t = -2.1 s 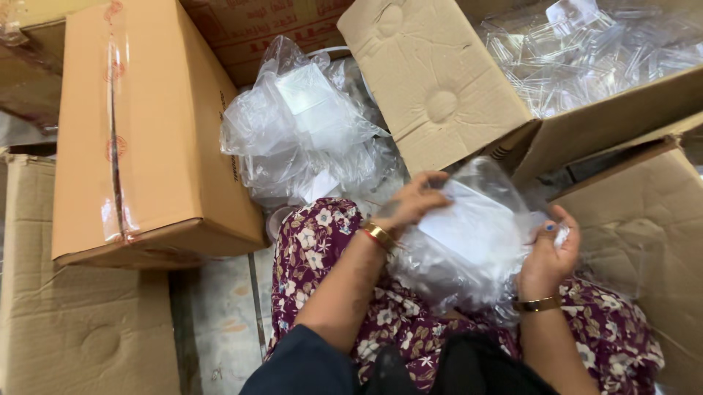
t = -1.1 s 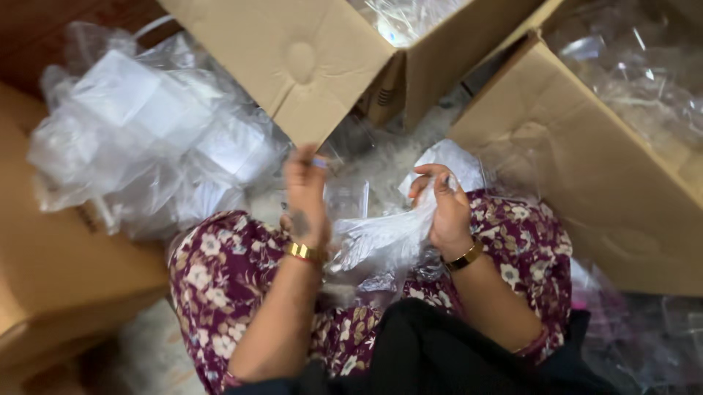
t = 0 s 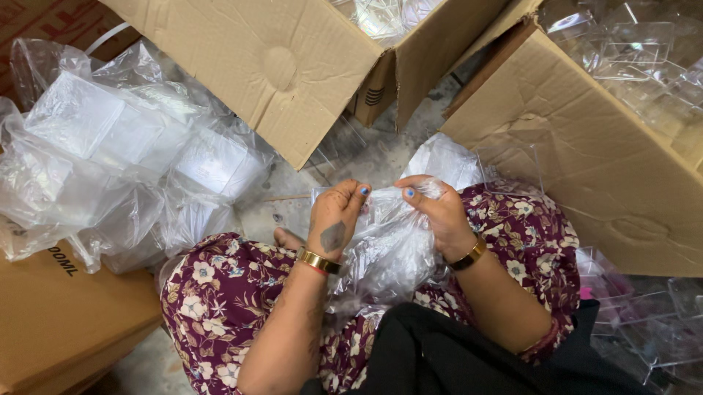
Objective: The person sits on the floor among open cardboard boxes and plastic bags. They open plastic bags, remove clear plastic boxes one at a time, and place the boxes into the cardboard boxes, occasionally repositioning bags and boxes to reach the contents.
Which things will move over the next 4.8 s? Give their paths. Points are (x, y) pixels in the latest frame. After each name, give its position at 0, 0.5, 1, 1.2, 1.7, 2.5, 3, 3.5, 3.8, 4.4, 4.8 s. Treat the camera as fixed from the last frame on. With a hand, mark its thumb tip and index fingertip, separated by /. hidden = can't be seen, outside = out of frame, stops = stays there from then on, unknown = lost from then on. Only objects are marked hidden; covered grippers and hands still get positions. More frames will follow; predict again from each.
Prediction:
bunch of empty plastic bags: (387, 244) (386, 239) (387, 244) (386, 241) (390, 240) (389, 243) (390, 279) (376, 259) (376, 259) (382, 261) (411, 258)
clear box in a plastic bag: hidden hidden hidden hidden hidden hidden (348, 218) (356, 200) (337, 197) (376, 206) (412, 212)
left hand: (365, 188)/(363, 199) (363, 179)/(358, 196) (370, 190)/(364, 196) (358, 179)/(358, 191) (387, 207)/(383, 191) (376, 195)/(373, 196) (296, 166)/(303, 165) (317, 181)/(311, 178) (318, 168)/(322, 165) (336, 170)/(334, 175) (400, 223)/(368, 193)
right hand: (411, 192)/(404, 189) (407, 191)/(403, 185) (416, 180)/(410, 187) (438, 175)/(419, 188) (424, 175)/(407, 175) (411, 181)/(406, 181) (381, 215)/(376, 216) (363, 193)/(361, 180) (380, 207)/(372, 178) (381, 181)/(378, 177) (425, 156)/(425, 157)

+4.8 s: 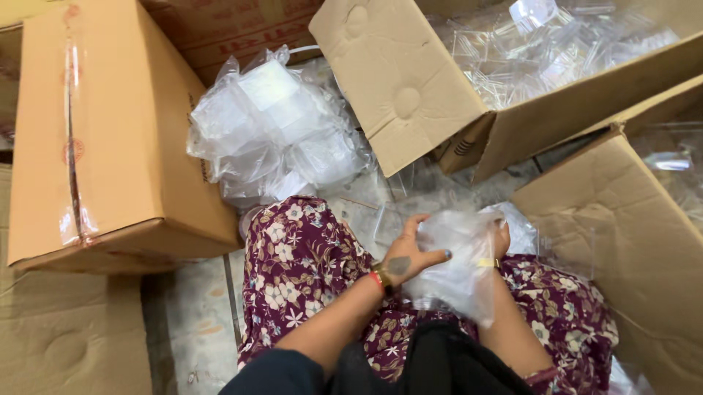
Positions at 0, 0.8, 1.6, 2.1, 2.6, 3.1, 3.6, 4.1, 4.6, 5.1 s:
bunch of empty plastic bags: (437, 294) (414, 265) (414, 263) (420, 263) (453, 263) (423, 248) (420, 263) (416, 258) (389, 276) (409, 272)
clear box in a plastic bag: (453, 258) (332, 140) (321, 142) stops
clear box in a plastic bag: hidden hidden hidden hidden hidden hidden hidden hidden (400, 216) (417, 222)
left hand: (441, 251)/(423, 218) (350, 157)/(314, 147) (430, 210)/(427, 212) (439, 232)/(442, 209) (390, 172)/(399, 169) (411, 187)/(411, 170) (414, 220)/(413, 216) (418, 216)/(411, 223) (356, 192)/(362, 186) (382, 197)/(381, 196)
right hand: (483, 210)/(482, 211) (454, 219)/(449, 200) (464, 214)/(451, 214) (442, 211)/(444, 206) (479, 226)/(470, 224) (451, 225)/(450, 227) (445, 232)/(441, 221) (444, 221)/(439, 224) (411, 247)/(401, 239) (417, 211)/(420, 203)

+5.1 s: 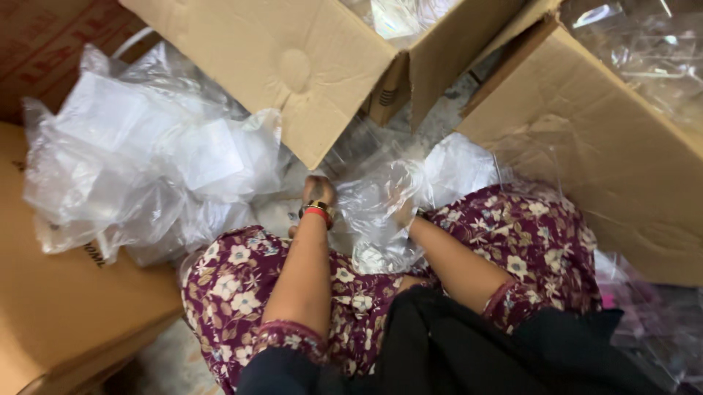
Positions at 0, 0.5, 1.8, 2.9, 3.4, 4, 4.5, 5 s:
bunch of empty plastic bags: (384, 247) (405, 234) (431, 248) (378, 248) (410, 188) hidden hidden hidden
clear box in a plastic bag: (373, 197) (399, 192) (199, 206) (149, 186) stops
left hand: (327, 174)/(326, 172) (351, 162)/(358, 159) (176, 225)/(173, 212) (369, 235)/(374, 228) (310, 285)/(271, 253) (356, 282)/(340, 249) (354, 175)/(343, 154) (327, 156)/(329, 155)
right hand: (369, 180)/(369, 170) (393, 169)/(392, 164) (466, 164)/(455, 172) (404, 220)/(403, 206) (404, 211)/(419, 190) (340, 284)/(347, 268) (399, 200)/(412, 199) (456, 171)/(462, 143)

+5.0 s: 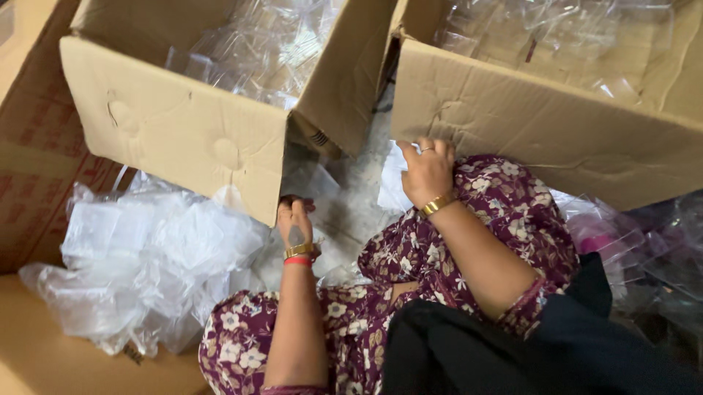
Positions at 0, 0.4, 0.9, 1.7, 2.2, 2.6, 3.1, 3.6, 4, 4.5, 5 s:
clear plastic box: hidden (358, 204) (338, 210) (336, 194) (339, 190) (338, 191) (335, 197) (346, 185) (340, 192) (337, 193) (325, 185)
left hand: (297, 197)/(300, 195) (323, 216)/(297, 203) (339, 238)/(293, 217) (322, 203)/(308, 186) (319, 203)/(306, 184) (328, 206)/(310, 182) (317, 205)/(301, 184) (332, 204)/(315, 176) (329, 202)/(312, 177) (329, 202)/(313, 179) (317, 194)/(311, 182)
right hand: (405, 168)/(399, 143) (370, 189)/(374, 185) (353, 228)/(359, 181) (359, 191)/(342, 165) (365, 186)/(348, 158) (361, 192)/(344, 162) (359, 198)/(341, 171) (368, 183)/(354, 156) (364, 191)/(348, 164) (361, 190)/(344, 166) (330, 223)/(335, 169)

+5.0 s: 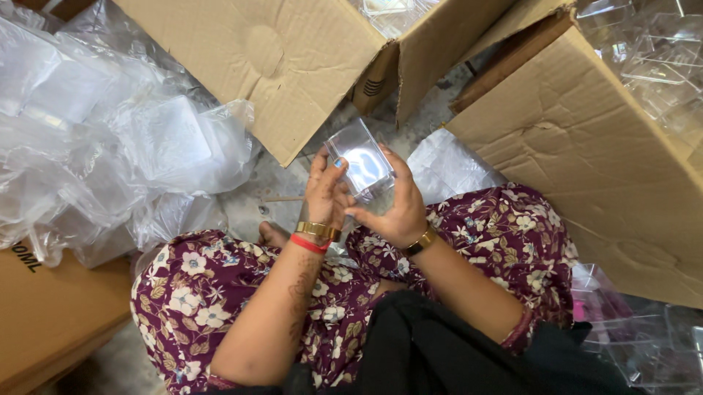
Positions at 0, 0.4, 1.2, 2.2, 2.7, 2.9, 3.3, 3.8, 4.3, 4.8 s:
clear plastic box: (359, 160) (368, 159) (393, 167) hidden hidden hidden hidden hidden hidden hidden
clear plastic box: hidden hidden hidden (439, 140) (411, 166) (401, 171) (393, 171) (383, 173) (384, 174) (377, 172)
clear plastic box lid: hidden hidden hidden (321, 156) (382, 171) (366, 176) stops
left hand: (342, 164)/(336, 144) (356, 164)/(336, 143) (372, 201)/(373, 142) (321, 180)/(317, 136) (369, 192)/(364, 142) (362, 190)/(348, 150) (377, 190)/(355, 150) (376, 189)/(350, 150) (375, 190)/(350, 152) (376, 191)/(351, 136)
right hand: (353, 210)/(386, 151) (368, 187)/(396, 144) (390, 171)/(423, 133) (491, 147)/(431, 109) (462, 159)/(397, 133) (450, 166)/(396, 134) (415, 183)/(403, 126) (399, 187)/(395, 129) (403, 189)/(394, 133) (400, 187)/(395, 136)

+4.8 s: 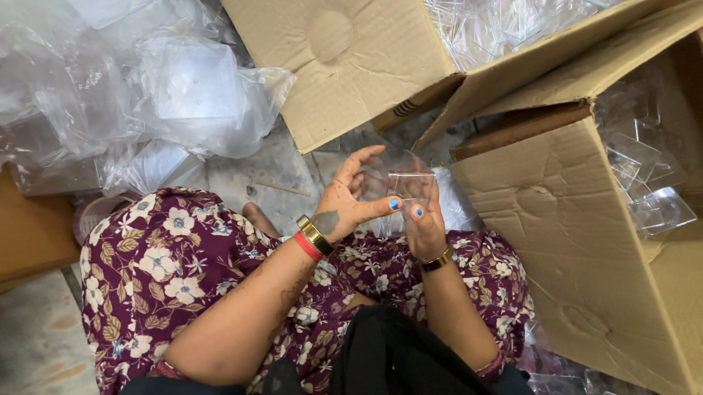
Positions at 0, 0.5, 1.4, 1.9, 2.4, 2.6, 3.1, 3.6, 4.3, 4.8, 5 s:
clear plastic box: (406, 189) (392, 188) (355, 212) (347, 205) (347, 205) (347, 205) hidden hidden hidden hidden hidden
clear plastic box lid: (390, 184) (385, 186) (353, 208) (347, 202) (347, 202) (347, 202) hidden hidden hidden hidden hidden
clear plastic box: hidden hidden hidden hidden hidden hidden (409, 188) (395, 177) (406, 179) stops
left hand: (396, 206)/(383, 149) (384, 184)/(375, 148) (335, 190)/(329, 164) (298, 161)/(292, 158) (316, 155)/(319, 125) (307, 178)/(281, 144) (385, 220)/(373, 163) (389, 208)/(367, 149) (393, 209)/(375, 148) stops
right hand: (416, 209)/(416, 162) (404, 207)/(402, 166) (365, 206)/(375, 203) (426, 195)/(420, 190) (382, 216)/(426, 181) (398, 192)/(442, 173) (447, 210)/(409, 179) (420, 206)/(404, 169) (433, 206)/(414, 166) stops

